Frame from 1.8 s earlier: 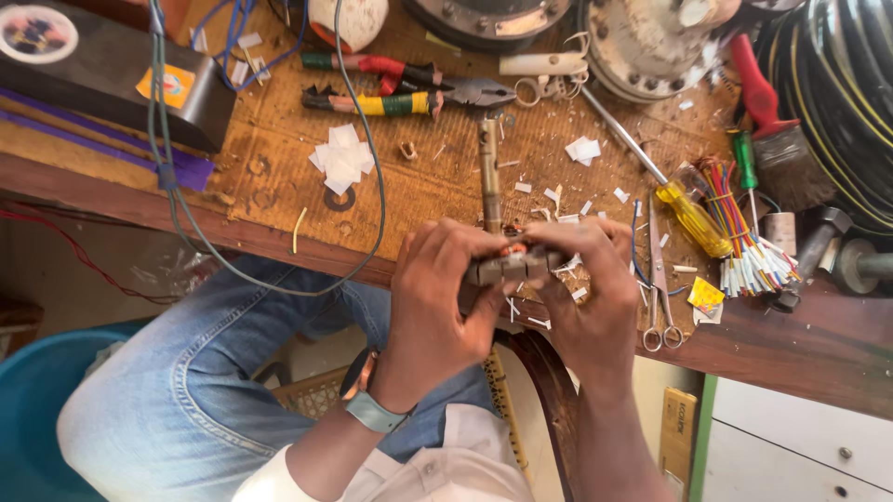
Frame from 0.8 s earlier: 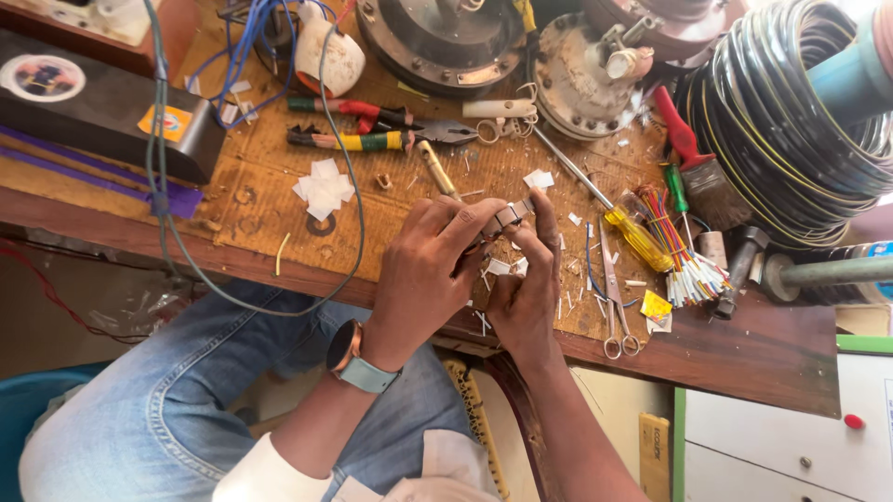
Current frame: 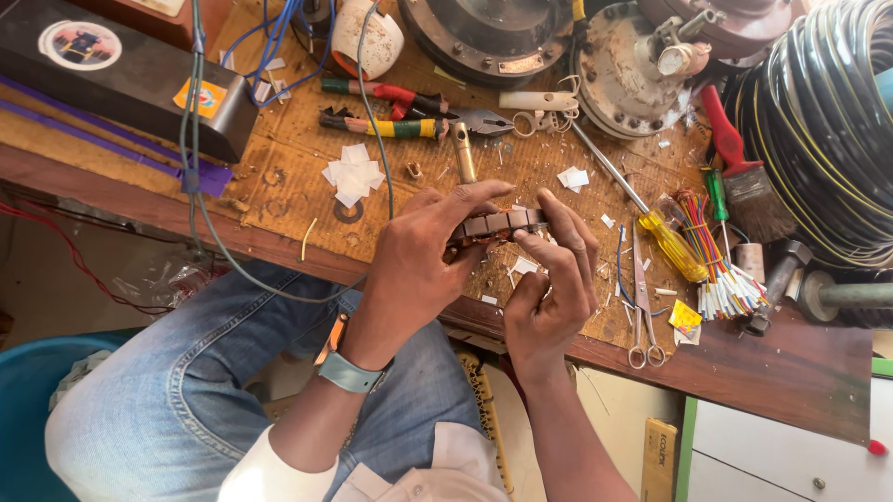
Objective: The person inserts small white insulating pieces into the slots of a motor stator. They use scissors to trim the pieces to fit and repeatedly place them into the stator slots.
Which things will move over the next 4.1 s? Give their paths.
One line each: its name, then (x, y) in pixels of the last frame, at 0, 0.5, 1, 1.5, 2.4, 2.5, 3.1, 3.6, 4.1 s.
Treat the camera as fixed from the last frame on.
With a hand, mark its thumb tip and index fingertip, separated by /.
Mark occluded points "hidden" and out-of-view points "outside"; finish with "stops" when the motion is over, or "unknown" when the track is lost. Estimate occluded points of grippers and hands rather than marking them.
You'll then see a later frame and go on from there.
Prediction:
motor stator with copper windings and shaft: (497, 226) (501, 227) (491, 219) (471, 222) (512, 197) (509, 196) (501, 187) (498, 199) (498, 199)
small white insulating paper piece: hidden hidden hidden hidden (517, 260) (514, 260) (513, 255) (551, 296) (544, 359)
left hand: (484, 246)/(503, 173) (480, 245)/(519, 200) (489, 230)/(510, 191) (461, 238)/(468, 199) (506, 218)/(499, 167) (504, 215)/(495, 168) (503, 187)/(497, 114) (512, 337)/(553, 309) (539, 368)/(534, 352)
right hand: (541, 273)/(524, 236) (536, 230)/(530, 245) (516, 249)/(518, 240) (489, 237)/(498, 235) (518, 285)/(522, 258) (520, 283)/(521, 257) (535, 270)/(513, 241) (560, 310)/(558, 286) (550, 373)/(553, 348)

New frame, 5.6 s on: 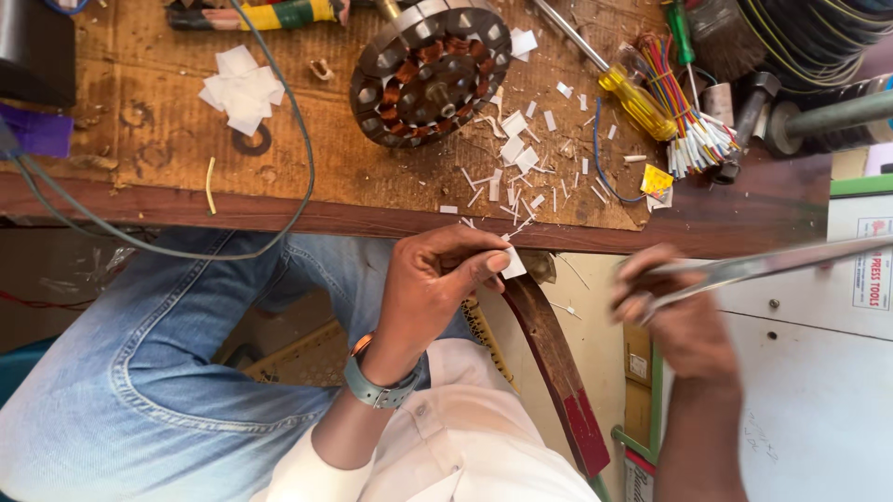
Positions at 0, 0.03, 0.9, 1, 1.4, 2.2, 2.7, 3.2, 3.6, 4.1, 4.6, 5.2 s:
steel scissors: (746, 268) (704, 271) (535, 310) (536, 308) (533, 311) (533, 317) (686, 246) (667, 281) (659, 317) (548, 269) (496, 312) (495, 312)
small white insulating paper piece: (512, 262) (513, 263) (513, 282) (510, 280) (499, 278) (505, 280) (518, 297) (529, 292) (505, 280) (473, 263) (465, 262) (465, 265)
left hand: (500, 260)/(503, 250) (502, 259)/(505, 250) (507, 271)/(505, 269) (503, 270)/(501, 270) (493, 265)/(492, 265) (497, 266)/(498, 270) (526, 311)/(527, 239) (535, 295)/(524, 286) (519, 298)/(527, 287) (459, 252)/(459, 244) (453, 250)/(453, 242) (456, 258)/(455, 247)
right hand: (610, 309)/(622, 268) (597, 331)/(597, 283) (550, 416)/(505, 349) (556, 414)/(510, 355) (544, 408)/(520, 367) (544, 409)/(536, 386) (559, 318)/(555, 267) (535, 307)/(557, 287) (516, 291)/(547, 284) (486, 348)/(478, 304) (506, 422)/(455, 345) (502, 419)/(460, 351)

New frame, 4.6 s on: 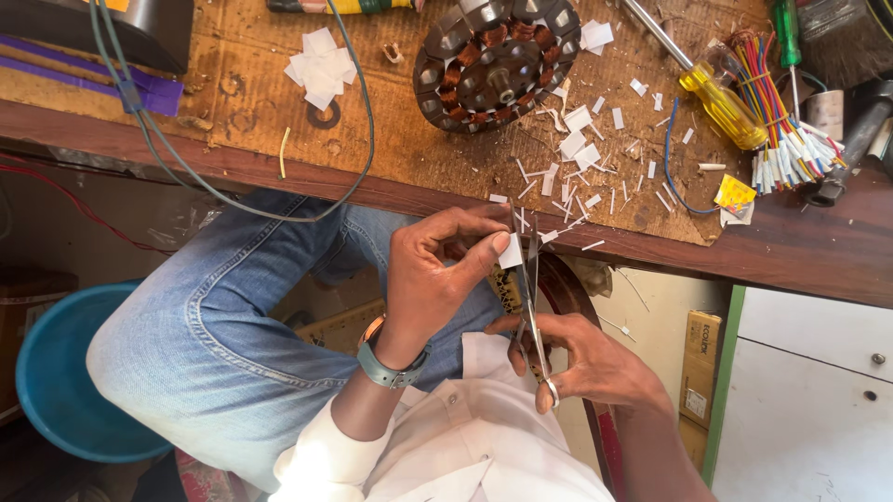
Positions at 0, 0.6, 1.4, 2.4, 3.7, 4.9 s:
steel scissors: (529, 300) (529, 299) (553, 312) (546, 306) (538, 297) (674, 167)
small white insulating paper piece: (511, 252) (511, 256) (500, 243) (529, 246) (524, 247) (511, 235)
left hand: (500, 239)/(502, 231) (502, 247)/(503, 237) (494, 226)/(494, 224) (517, 241)/(521, 239) (518, 240)/(520, 244) (500, 233)/(497, 234)
right hand: (532, 421)/(493, 337) (529, 417)/(497, 343) (534, 373)/(531, 354) (536, 394)/(517, 318) (529, 396)/(520, 352) (569, 249)/(561, 203)

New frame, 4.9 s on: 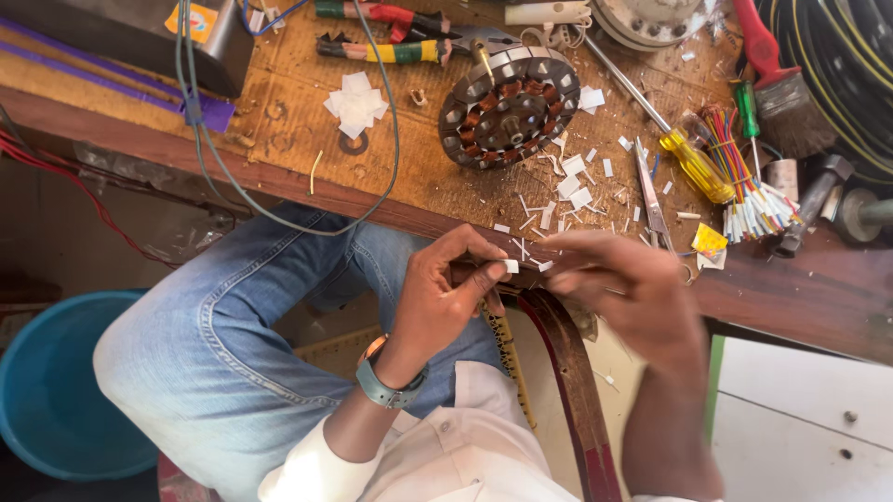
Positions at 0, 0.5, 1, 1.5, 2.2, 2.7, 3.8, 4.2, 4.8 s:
small white insulating paper piece: (509, 266) (527, 279) (506, 278) (500, 269) (499, 273) (494, 271) (523, 295) (515, 311) (560, 236)
left hand: (500, 265)/(497, 265) (517, 278)/(519, 277) (494, 279)/(491, 275) (497, 270)/(490, 264) (490, 273)/(493, 260) (491, 272)/(484, 268) (511, 303)/(521, 272) (511, 315)/(508, 299) (517, 210)/(498, 160)
right hand: (562, 284)/(556, 241) (529, 288)/(533, 274) (510, 284)/(511, 270) (521, 281)/(511, 268) (498, 271)/(508, 266) (503, 281)/(509, 270) (534, 294)/(534, 286) (526, 309)/(526, 302) (574, 241)/(577, 230)

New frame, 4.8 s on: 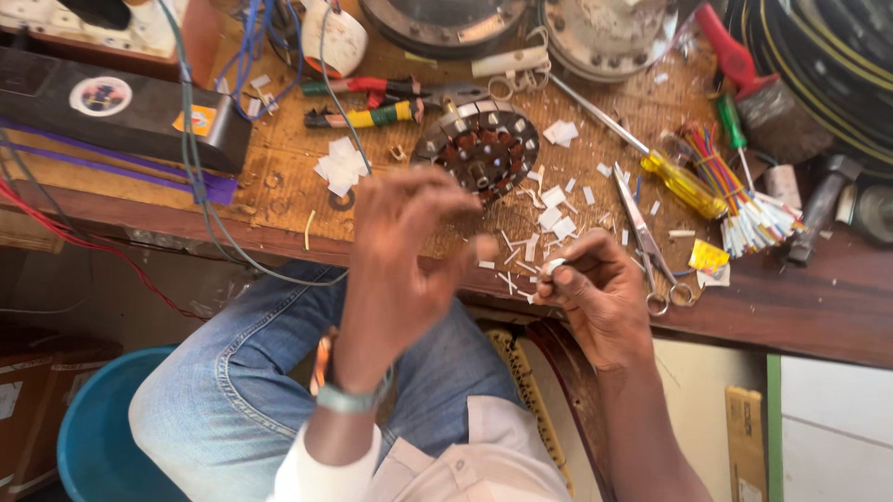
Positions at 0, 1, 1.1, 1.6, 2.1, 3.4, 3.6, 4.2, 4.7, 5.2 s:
motor stator with copper windings and shaft: (476, 153) (480, 191) (483, 193) (483, 185) (485, 183) (484, 180) (485, 182) (491, 183) (473, 189) (490, 199)
small white insulating paper piece: (553, 266) (500, 225) (498, 229) (504, 222) (512, 222) (508, 190) (517, 189) (512, 187) (508, 195) (512, 211)
left hand: (492, 249)/(466, 206) (478, 216)/(473, 170) (477, 214)/(478, 167) (486, 208)/(484, 150) (479, 203)/(490, 165) (495, 191)/(502, 161) (505, 194)/(508, 159) (508, 192)/(508, 170) (496, 203)/(504, 157) (486, 218)/(507, 183)
right hand: (566, 271)/(569, 259) (505, 219)/(516, 224) (502, 219)/(515, 223) (510, 215)/(522, 216) (513, 216)/(531, 211) (535, 187)/(520, 172) (537, 186)/(529, 171) (532, 193)/(520, 179) (529, 197)/(522, 183) (535, 214)/(531, 201)

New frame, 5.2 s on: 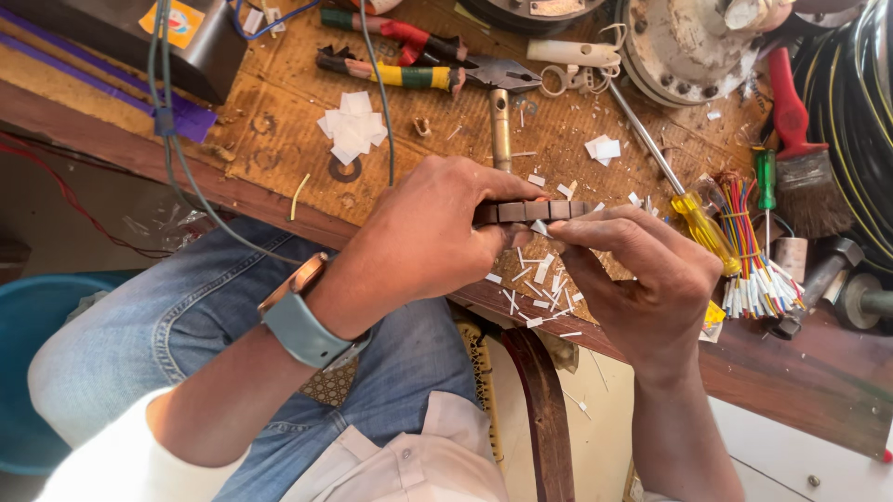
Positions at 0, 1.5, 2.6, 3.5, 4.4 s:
motor stator with copper windings and shaft: (523, 212) (540, 205) (520, 234) (505, 284) (506, 289)
left hand: (508, 228)/(539, 193) (537, 219)/(552, 188) (512, 256)/(542, 207) (515, 305)/(499, 265) (501, 324)/(518, 261)
right hand: (562, 236)/(566, 224) (578, 234)/(569, 221) (528, 249)/(576, 208) (521, 290)/(542, 254) (527, 300)/(570, 244)

